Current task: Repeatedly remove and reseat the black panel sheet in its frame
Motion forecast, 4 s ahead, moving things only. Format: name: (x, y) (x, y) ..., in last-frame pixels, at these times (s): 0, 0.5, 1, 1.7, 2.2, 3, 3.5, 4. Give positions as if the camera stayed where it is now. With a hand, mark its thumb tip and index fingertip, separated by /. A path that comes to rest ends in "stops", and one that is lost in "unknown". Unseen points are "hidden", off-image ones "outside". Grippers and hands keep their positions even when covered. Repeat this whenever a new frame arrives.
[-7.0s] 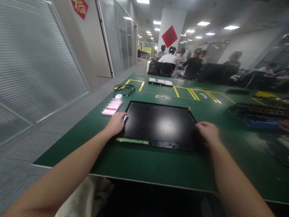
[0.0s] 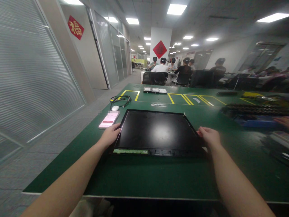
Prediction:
black panel sheet: (157, 130) (156, 129) (157, 128) (157, 127) (157, 121) hidden hidden (215, 120)
left hand: (121, 129)/(125, 125) (124, 127)/(123, 122) (126, 126)/(128, 122) (128, 127)/(129, 119) (125, 124)/(125, 114) (128, 130)/(128, 122) (129, 136)/(131, 131) (130, 136)/(131, 131)
right hand: (197, 127)/(198, 131) (197, 129)/(197, 130) (198, 128)/(197, 129) (195, 129)/(193, 126) (195, 126)/(195, 123) unknown

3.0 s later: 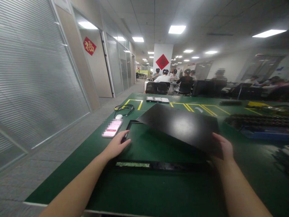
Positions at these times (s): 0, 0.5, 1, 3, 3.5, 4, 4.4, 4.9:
black panel sheet: hidden hidden (220, 132) (215, 133) (215, 133) (216, 132) (215, 130) (192, 124)
left hand: (131, 140)/(130, 132) (131, 146)/(133, 140) (133, 146)/(133, 140) unknown

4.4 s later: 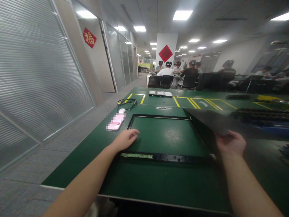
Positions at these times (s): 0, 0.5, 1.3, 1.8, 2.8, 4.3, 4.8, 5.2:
black panel sheet: (219, 124) (196, 118) (167, 124) (152, 125) (157, 127) (160, 129) stops
left hand: (136, 136)/(139, 135) (136, 128)/(135, 124) (121, 120)/(125, 118) (115, 121)/(120, 114) (125, 125)/(130, 117) (131, 129)/(134, 119) stops
right hand: (227, 132)/(230, 128) (231, 130)/(231, 125) (211, 129)/(211, 128) (194, 134)/(192, 131) (203, 134)/(203, 132) (205, 135)/(203, 135) stops

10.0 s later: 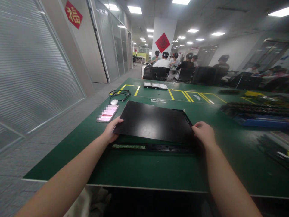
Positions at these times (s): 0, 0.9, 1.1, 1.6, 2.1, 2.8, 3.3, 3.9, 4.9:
left hand: (123, 121)/(126, 116) (124, 121)/(126, 116) (124, 121)/(125, 115) (124, 120)/(127, 114) (124, 120)/(125, 114) (124, 119)/(125, 114) (124, 120)/(123, 119) (124, 122)/(123, 121) (123, 123)/(124, 125)

